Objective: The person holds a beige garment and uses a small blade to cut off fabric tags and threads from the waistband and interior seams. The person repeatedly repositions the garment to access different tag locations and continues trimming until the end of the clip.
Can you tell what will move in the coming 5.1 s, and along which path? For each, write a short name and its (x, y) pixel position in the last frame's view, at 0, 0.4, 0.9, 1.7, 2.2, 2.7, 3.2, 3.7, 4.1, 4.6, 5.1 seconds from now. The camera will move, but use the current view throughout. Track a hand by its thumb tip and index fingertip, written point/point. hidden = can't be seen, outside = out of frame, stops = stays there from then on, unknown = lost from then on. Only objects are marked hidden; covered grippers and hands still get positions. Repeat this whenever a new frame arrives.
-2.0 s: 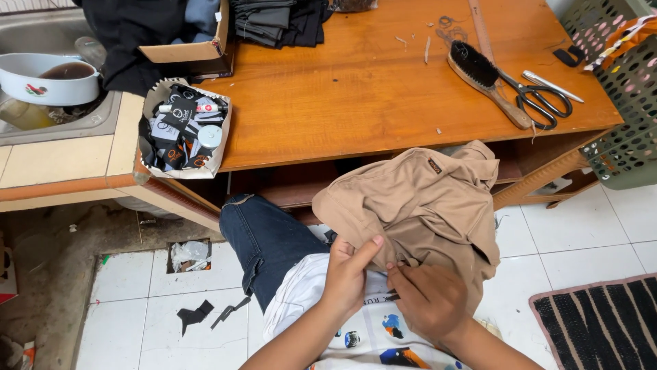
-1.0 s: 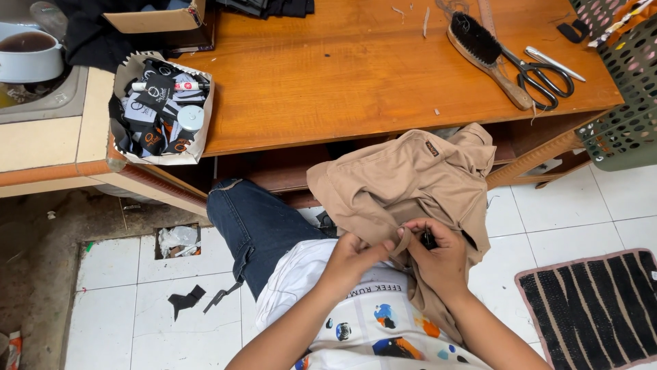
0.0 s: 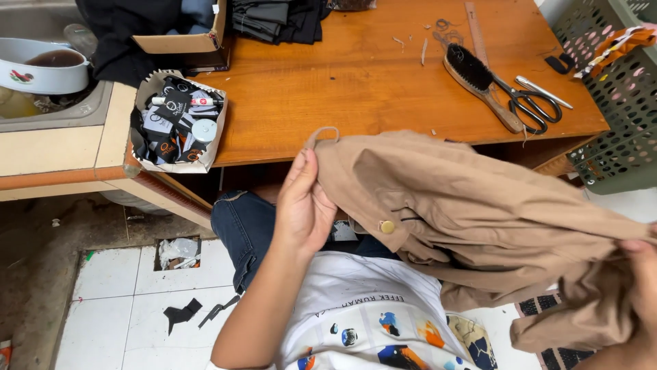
beige garment: (472, 218) (433, 230) (441, 217) (442, 217) (439, 214) stops
small black thread snips: (537, 245) (590, 242) (412, 281) (427, 264) (440, 250) (435, 263) (443, 265) (439, 266) (437, 256) (444, 260) (433, 258)
left hand: (311, 156)/(323, 139) (342, 206)/(375, 203) (349, 212)/(418, 238) (416, 281)/(390, 261) (399, 263)/(393, 264) (415, 274)/(394, 271) (398, 266)/(388, 247) (403, 271)/(395, 239) (408, 269)/(403, 243) (402, 259)/(402, 243) (401, 256)/(406, 238)
right hand: (575, 238)/(592, 234) (554, 219)/(579, 214) (396, 274)/(381, 267) (414, 253)/(411, 258) (421, 242)/(414, 251) (410, 252)/(412, 260) (414, 257)/(412, 249) (404, 257)/(405, 255) (421, 244)/(417, 253) (434, 264)/(427, 252) (425, 258)/(423, 238)

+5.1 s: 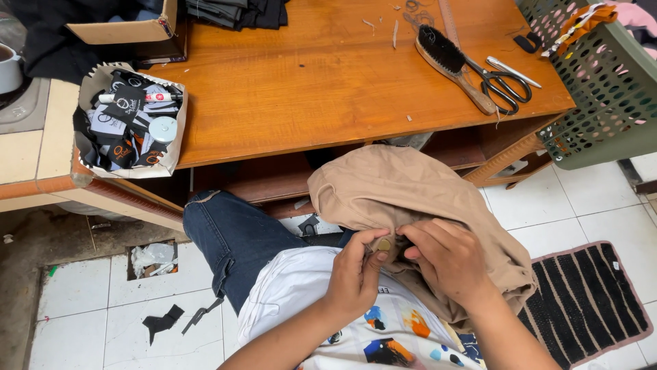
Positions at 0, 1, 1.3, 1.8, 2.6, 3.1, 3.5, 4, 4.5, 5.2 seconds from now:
beige garment: (418, 202) (413, 210) (411, 211) (413, 221) (406, 210) (415, 205) (420, 205) (424, 211) (422, 212) (419, 211)
small black thread snips: (413, 251) (390, 248) (388, 248) (449, 247) (439, 207) (419, 257) (420, 264) (428, 294) (416, 304) (421, 296)
left hand: (381, 251)/(385, 232) (378, 258)/(386, 246) (379, 258)/(386, 248) (366, 248)/(368, 227) (378, 247)/(369, 218) (377, 248)/(378, 229) (377, 256)/(344, 212) (383, 249)/(385, 236) (371, 252)/(377, 238) (381, 254)/(383, 246)
right hand: (405, 252)/(402, 231) (389, 252)/(389, 242) (387, 254)/(388, 246) (461, 242)/(430, 244) (405, 214)/(436, 214) (386, 247)/(413, 257) (394, 239)/(414, 260) (399, 256)/(418, 276) (381, 269)/(402, 281) (395, 265)/(410, 281)

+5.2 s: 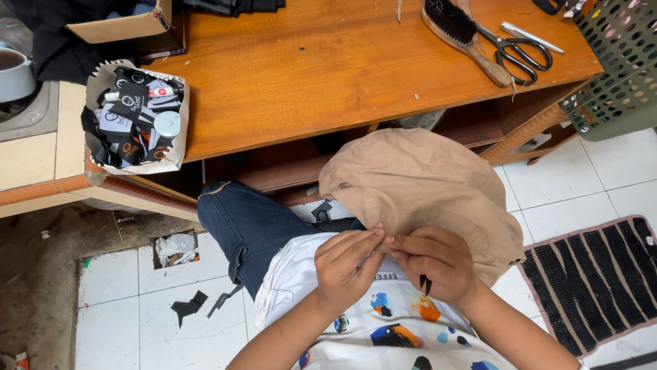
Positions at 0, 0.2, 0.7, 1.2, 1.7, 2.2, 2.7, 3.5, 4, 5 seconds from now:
small black thread snips: (425, 283) (435, 257) (432, 237) (438, 219) (437, 234) (451, 245) (448, 234) (410, 242) (404, 241) (399, 240)
left hand: (383, 241)/(384, 233) (391, 239)/(391, 228) (375, 231)/(381, 247) (395, 238)/(395, 231) (380, 232)/(393, 230) (383, 250)/(389, 262) (402, 254)/(401, 242) (398, 248)/(402, 242) (396, 248)/(400, 246) (393, 246)/(396, 248)
right hand: (397, 252)/(414, 267) (398, 241)/(428, 262) (390, 237)/(421, 247) (400, 215)/(429, 233) (397, 224)/(427, 245) (412, 241)/(445, 252) (413, 235)/(441, 245) (408, 247)/(409, 235) (405, 244)/(403, 236) (399, 242)/(399, 234)

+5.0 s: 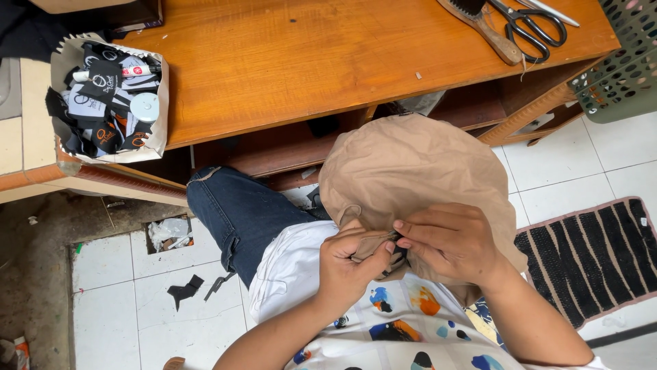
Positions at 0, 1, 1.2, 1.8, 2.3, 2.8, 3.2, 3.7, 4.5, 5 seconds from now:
small black thread snips: (398, 237) (396, 235) (397, 235) (429, 243) (404, 249) (430, 235) (403, 250) (419, 231) (429, 232) (410, 246)
left hand: (392, 243)/(395, 244) (389, 240)/(384, 256) (390, 240)/(391, 246) (390, 240)/(395, 237) (393, 251)/(384, 258) (393, 245)/(389, 256) (391, 248)/(377, 261) (392, 238)/(386, 261) (393, 233)/(383, 258) (394, 238)/(379, 264)
right hand: (398, 240)/(398, 232) (397, 239)/(395, 229) (399, 234)/(398, 227) (401, 241)/(400, 224) (420, 233)/(396, 231) (400, 224)/(395, 224) (414, 232)/(392, 232) (406, 219)/(388, 226) (405, 219)/(398, 224) (402, 229)/(392, 233)

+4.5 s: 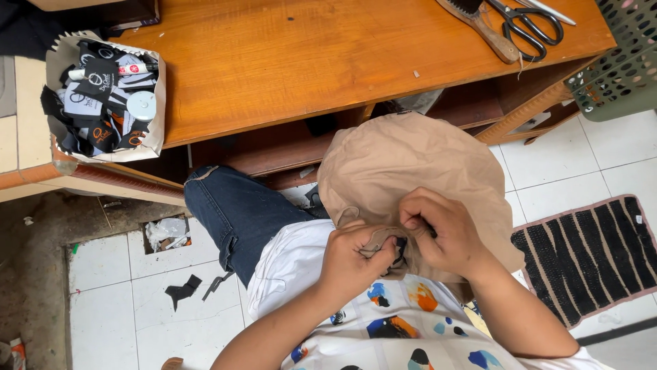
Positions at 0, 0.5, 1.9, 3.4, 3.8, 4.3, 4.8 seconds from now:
small black thread snips: (429, 228) (411, 242) (403, 236) (396, 234) (400, 235) (397, 230) (403, 230)
left hand: (394, 229)/(384, 255) (394, 235)/(379, 261) (385, 233)/(394, 235) (378, 231)/(393, 228) (378, 229)/(392, 230) (372, 229)/(393, 227) (386, 235)/(395, 228)
right hand: (406, 216)/(398, 221) (402, 226)/(392, 229) (406, 238)/(402, 228) (397, 236)/(395, 229) (400, 240)/(401, 228) (398, 233)/(396, 226) (398, 233)/(400, 220)

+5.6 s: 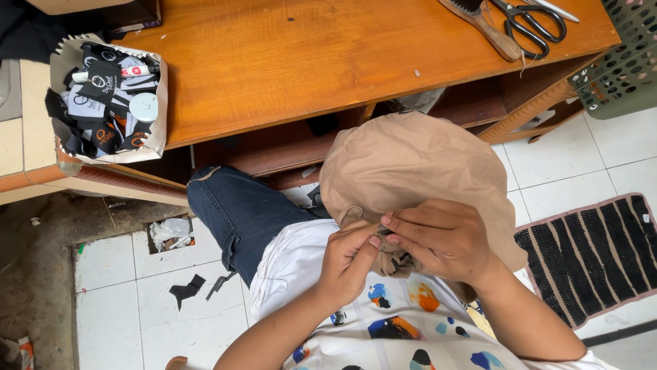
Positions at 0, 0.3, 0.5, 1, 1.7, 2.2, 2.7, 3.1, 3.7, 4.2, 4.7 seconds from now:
beige garment: (415, 183) (415, 183) (414, 182) (418, 179) (420, 182) (410, 187) (393, 190) (386, 194) (403, 198) (406, 195) (410, 195)
small black thread snips: (386, 231) (387, 230) (423, 223) (428, 217) (429, 216) (431, 233) (431, 230) (408, 238) (471, 238) (460, 206) (464, 203)
left hand: (376, 234)/(377, 253) (375, 233)/(378, 252) (375, 233)/(396, 227) (360, 223)/(374, 218) (368, 221)/(371, 212) (363, 215)/(374, 212) (380, 239)/(376, 217) (362, 228)/(360, 223) (344, 217)/(343, 218) (347, 216)/(341, 213) (368, 231)/(380, 219)
right hand: (387, 234)/(385, 224) (389, 232)/(386, 224) (402, 224)/(401, 209) (394, 223)/(398, 213) (398, 220)/(401, 215) (391, 229)/(396, 220) (396, 213)/(405, 210) (381, 227)/(388, 225) (445, 234)/(446, 236) (438, 203)/(439, 217) (436, 199)/(437, 209)

